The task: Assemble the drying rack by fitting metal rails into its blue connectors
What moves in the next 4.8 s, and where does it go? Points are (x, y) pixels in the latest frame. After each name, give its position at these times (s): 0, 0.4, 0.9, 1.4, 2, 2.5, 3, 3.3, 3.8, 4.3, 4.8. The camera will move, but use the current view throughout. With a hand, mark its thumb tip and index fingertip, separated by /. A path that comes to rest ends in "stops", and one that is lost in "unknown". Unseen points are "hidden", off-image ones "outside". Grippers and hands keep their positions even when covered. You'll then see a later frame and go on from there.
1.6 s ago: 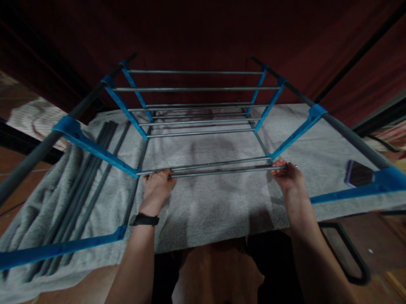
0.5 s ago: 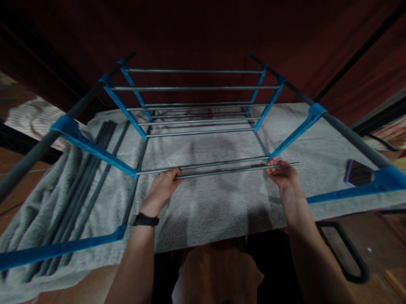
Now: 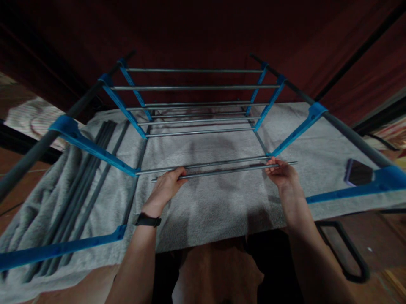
gray metal rail: (225, 171) (225, 171) (222, 173) (221, 172) (219, 173) (217, 175) (217, 175) stops
left hand: (185, 180)/(186, 177) (186, 179)/(188, 178) (190, 181)/(191, 177) (193, 179)/(194, 177) (195, 181)/(196, 177) (196, 183)/(197, 179) (199, 183)/(200, 180) (199, 182)/(200, 180) (199, 181)/(200, 181) (199, 183)/(200, 180) (201, 184)/(200, 185)
right hand: (274, 164)/(278, 159) (274, 164)/(278, 159) (272, 164)/(275, 159) (270, 163)/(273, 158) (267, 163)/(271, 159) (265, 163)/(268, 159) (264, 163)/(268, 160) (264, 163)/(268, 160) (264, 164)/(267, 160) (281, 164)/(275, 159) (280, 164)/(274, 159)

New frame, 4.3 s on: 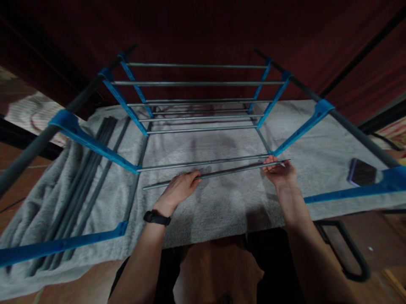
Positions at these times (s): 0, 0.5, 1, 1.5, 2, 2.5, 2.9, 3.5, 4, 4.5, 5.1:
gray metal rail: (217, 174) (216, 175) (209, 177) (211, 178) (208, 179) (209, 179) (212, 178) (213, 176) (212, 177) (211, 176) (221, 171)
right hand: (284, 163)/(278, 157) (282, 163)/(276, 157) (279, 163)/(273, 158) (284, 163)/(280, 157) (280, 163)/(278, 158) (281, 164)/(278, 158) (285, 165)/(281, 157) (285, 163)/(282, 158) (276, 162)/(274, 159) (255, 163)/(257, 159) (266, 163)/(267, 159)

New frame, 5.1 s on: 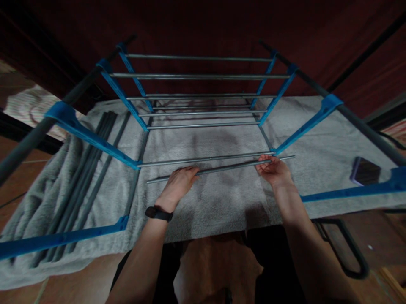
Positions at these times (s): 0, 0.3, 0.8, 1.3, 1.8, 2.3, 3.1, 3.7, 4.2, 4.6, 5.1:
gray metal rail: (221, 168) (221, 167) (221, 167) (226, 166) (229, 164) (232, 164) stops
left hand: (197, 176)/(200, 174) (196, 174)/(198, 172) (196, 174)/(200, 172) (192, 173)/(194, 170) (186, 169)/(186, 168) (182, 170)/(181, 170) (183, 171)/(183, 170) stops

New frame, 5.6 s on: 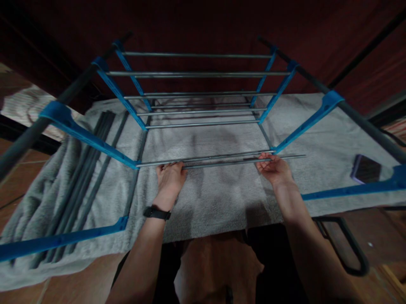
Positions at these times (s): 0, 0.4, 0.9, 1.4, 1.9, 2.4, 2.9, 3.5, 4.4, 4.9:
gray metal rail: (232, 163) (231, 163) (230, 164) (225, 164) (222, 163) (222, 163) (221, 161) (221, 161) (224, 158) (226, 157)
left hand: (184, 170)/(184, 171) (186, 171)/(186, 170) (189, 171)/(189, 171) (195, 171)/(195, 169) (198, 169)/(197, 167) (200, 169)/(199, 166) (198, 167)/(196, 165) (197, 167)/(195, 165) (182, 161)/(183, 160) (177, 160)/(179, 158)

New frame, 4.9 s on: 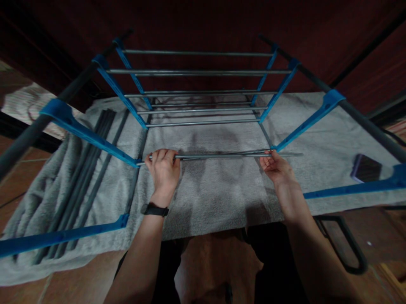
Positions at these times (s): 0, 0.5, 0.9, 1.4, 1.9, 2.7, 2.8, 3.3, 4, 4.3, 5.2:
gray metal rail: (226, 155) (225, 158) (220, 162) (221, 163) (217, 164) (219, 165) (219, 165) (219, 163) (218, 158) (214, 157) (205, 154)
left hand: (177, 158)/(179, 156) (183, 163)/(189, 159) (193, 168)/(200, 165) (194, 168)/(201, 166) (196, 169)/(202, 167) (200, 171)/(206, 169) (200, 172)/(206, 169) (196, 168)/(202, 167) (186, 162)/(190, 159) (182, 160)/(185, 157) (155, 157)/(144, 146)
right hand: (271, 152)/(272, 152) (270, 153)/(271, 152) (264, 156)/(266, 152) (268, 157)/(269, 153) (265, 157)/(266, 153) (266, 157)/(266, 154) (265, 157)/(266, 154) (265, 157)/(265, 153) (266, 157)/(267, 153) (266, 157)/(267, 153) (259, 157)/(262, 154)

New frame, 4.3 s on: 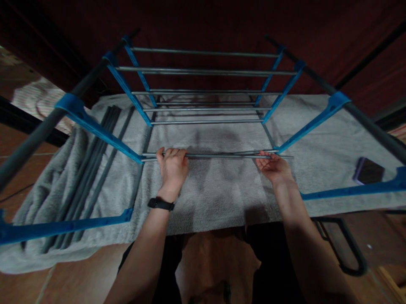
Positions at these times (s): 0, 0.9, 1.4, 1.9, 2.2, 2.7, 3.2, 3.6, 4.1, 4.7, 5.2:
gray metal rail: (218, 155) (209, 152) (209, 162) (212, 173) (215, 175) (215, 175) (216, 174) (215, 176) (216, 176) stops
left hand: (186, 158)/(189, 155) (160, 153)/(150, 142) (156, 169)/(151, 157) (162, 184)/(163, 176) (170, 184)/(170, 176) stops
right hand: (269, 157)/(270, 153) (261, 157)/(265, 154) (261, 162)/(266, 159) (260, 170)/(262, 169) (257, 171)/(259, 171) stops

